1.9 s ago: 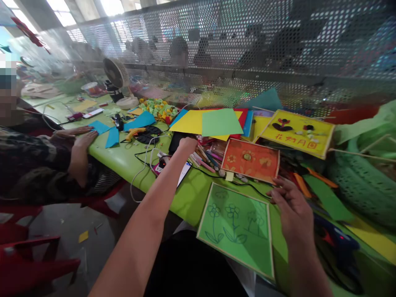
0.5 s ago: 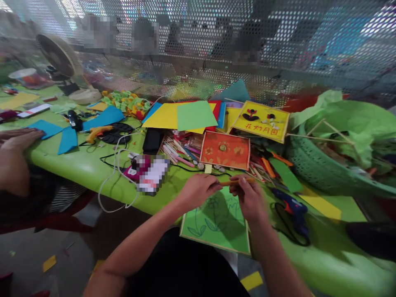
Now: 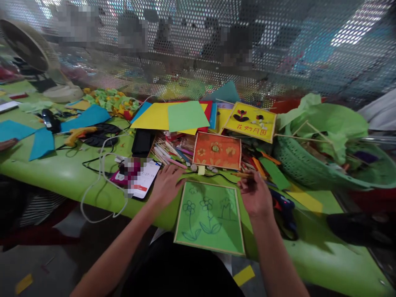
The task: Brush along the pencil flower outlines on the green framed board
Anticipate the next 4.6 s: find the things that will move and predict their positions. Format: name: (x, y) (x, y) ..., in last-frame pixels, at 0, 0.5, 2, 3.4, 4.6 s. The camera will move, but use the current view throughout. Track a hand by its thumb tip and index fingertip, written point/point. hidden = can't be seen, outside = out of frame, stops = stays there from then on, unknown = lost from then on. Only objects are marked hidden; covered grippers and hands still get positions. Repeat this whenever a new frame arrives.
green framed board with flower drawing: (210, 216) (210, 216) (221, 186) (224, 187) (224, 188)
orange-yellow brush pen: (245, 176) (247, 177) (229, 174) stops
left hand: (183, 179)/(185, 173) (190, 179)/(191, 179) (201, 156)/(213, 165) (202, 157)/(215, 164) (202, 157)/(217, 165)
right hand: (255, 171)/(248, 173) (245, 174)/(241, 173) (228, 176)/(225, 171) stops

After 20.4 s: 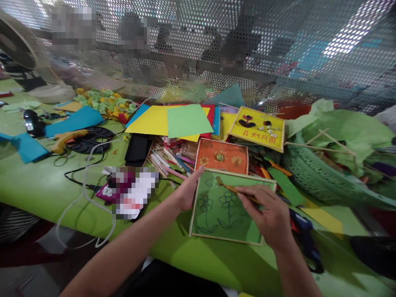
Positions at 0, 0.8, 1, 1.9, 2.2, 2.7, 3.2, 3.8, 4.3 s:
green framed board with flower drawing: (231, 206) (232, 212) (232, 212) (232, 211) (232, 212) (233, 214) stops
left hand: (203, 167)/(220, 173) (207, 169)/(222, 175) (208, 169)/(224, 177) (206, 169)/(224, 177) (207, 170)/(224, 180) (209, 170)/(226, 181) (209, 169)/(226, 180) (209, 170)/(226, 182) (210, 171)/(227, 184)

